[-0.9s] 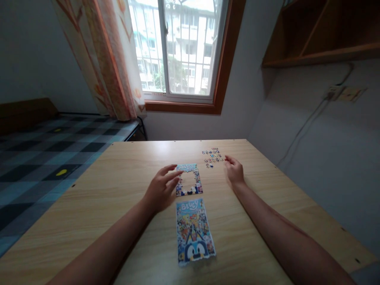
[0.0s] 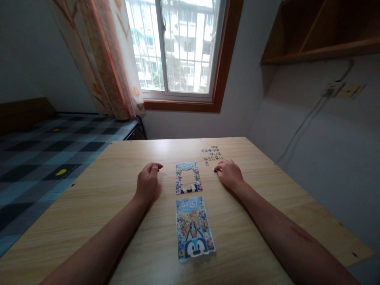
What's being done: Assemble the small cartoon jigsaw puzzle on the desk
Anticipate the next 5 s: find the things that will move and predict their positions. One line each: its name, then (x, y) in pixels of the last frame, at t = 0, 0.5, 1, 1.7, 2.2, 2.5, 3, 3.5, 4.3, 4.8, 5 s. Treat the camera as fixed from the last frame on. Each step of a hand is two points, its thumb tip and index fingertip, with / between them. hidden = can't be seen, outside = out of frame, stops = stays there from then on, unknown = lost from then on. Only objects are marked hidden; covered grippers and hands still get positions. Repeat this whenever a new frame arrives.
dark blue and white puzzle piece: (216, 170) (217, 172) (217, 172) (189, 182) (182, 185) (181, 188) stops
left hand: (156, 165)/(162, 168) (158, 164)/(163, 167) (159, 166)/(164, 168) (184, 182)/(185, 178) (183, 186)/(184, 184) (181, 189)/(183, 188) (178, 180)/(179, 179) (180, 185)/(181, 179) stops
right hand: (218, 170)/(214, 171) (218, 173)/(216, 173) (217, 173)/(217, 172) (192, 183)/(191, 181) (195, 179)/(192, 178) (194, 183)/(191, 183) (189, 191)/(183, 188) stops

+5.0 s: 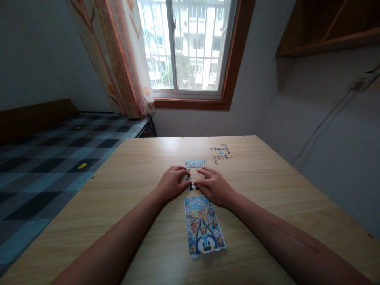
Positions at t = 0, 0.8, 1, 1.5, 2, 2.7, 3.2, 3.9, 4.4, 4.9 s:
left hand: (190, 182)/(190, 176) (189, 184)/(192, 183) (189, 187)/(191, 186) (190, 185)/(192, 189) (189, 185)/(192, 185) (189, 186)/(190, 189) (188, 185)/(190, 187) (168, 162)/(163, 172) (170, 164)/(169, 165) (175, 165)/(170, 159)
right hand: (198, 186)/(193, 185) (199, 190)/(193, 185) (199, 191)/(193, 187) (199, 192)/(193, 187) (205, 180)/(201, 180) (205, 185)/(203, 188) (205, 184)/(202, 186) (225, 159)/(220, 160) (219, 160)/(215, 161) (227, 139)/(224, 140)

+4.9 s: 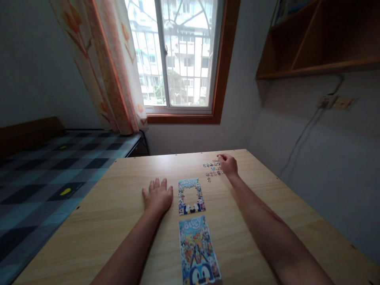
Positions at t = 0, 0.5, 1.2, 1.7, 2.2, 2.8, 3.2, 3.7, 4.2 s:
light blue puzzle piece: (214, 169) (214, 169) (214, 169) (213, 161) (199, 198) (197, 201) (194, 206) stops
right hand: (220, 157)/(217, 157) (215, 166)/(215, 166) (214, 169)/(215, 169) (212, 159)/(212, 158) (204, 197)/(198, 198) (200, 200)/(197, 200) (196, 205)/(193, 200) (197, 206)/(191, 201) (197, 206)/(191, 203)

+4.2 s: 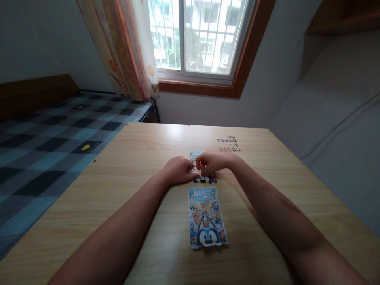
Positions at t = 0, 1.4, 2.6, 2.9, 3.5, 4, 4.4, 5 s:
navy patterned puzzle piece: (234, 140) (234, 140) (234, 140) (234, 140) (234, 140) (234, 140) (236, 140) (242, 141)
left hand: (198, 175)/(187, 176) (197, 164)/(183, 170) (199, 173)/(199, 156) (200, 172)/(200, 156) (186, 152)/(182, 146) (182, 151)/(179, 148) stops
right hand: (205, 176)/(200, 172) (207, 153)/(209, 154) (205, 177)/(205, 180) (219, 161)/(215, 162) (249, 153)/(243, 144) (238, 145)/(237, 140) (237, 141)/(234, 139) (244, 141)/(242, 141)

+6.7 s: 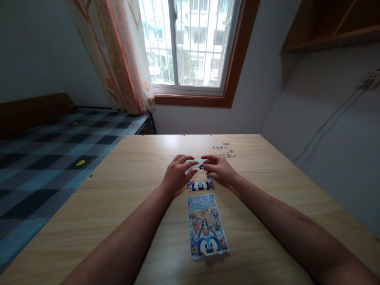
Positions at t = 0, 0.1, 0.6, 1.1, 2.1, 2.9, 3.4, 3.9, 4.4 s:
navy patterned puzzle piece: (201, 167) (200, 168) (200, 170) (197, 167) (195, 181) stops
left hand: (196, 169)/(199, 163) (196, 169)/(199, 164) (198, 172)/(199, 168) (195, 170)/(195, 166) (191, 175)/(194, 168) (193, 175)/(195, 165) (195, 179)/(195, 163) (189, 164)/(190, 156) (185, 159)/(187, 159)
right hand: (202, 167)/(201, 159) (201, 168)/(200, 160) (200, 169)/(200, 161) (200, 171)/(198, 171) (197, 183)/(194, 186) (225, 148)/(220, 145) (243, 148)/(246, 139) (236, 144)/(240, 139) (236, 139)/(239, 137)

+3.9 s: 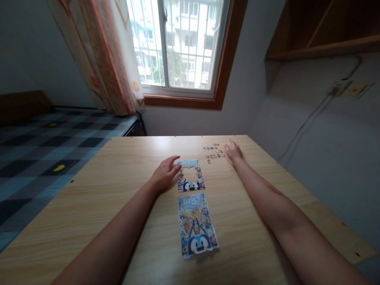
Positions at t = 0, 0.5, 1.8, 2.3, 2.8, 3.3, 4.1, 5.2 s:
dark multicolored puzzle piece: (212, 148) (212, 148) (211, 148) (211, 147) (212, 145) (195, 165) (193, 177) (193, 180)
left hand: (180, 166)/(181, 158) (176, 161)/(178, 160) (178, 165)/(179, 162) (179, 166)/(179, 162) (180, 168)/(180, 162) (184, 177)/(184, 166) (184, 180)/(185, 167) (187, 185)/(186, 167)
right hand: (226, 145)/(230, 140) (226, 141)/(228, 138) (212, 149)/(210, 148) (212, 149)/(212, 148) (211, 147)/(212, 147) (198, 170)/(195, 168) (195, 182)/(193, 179) (197, 182)/(195, 181)

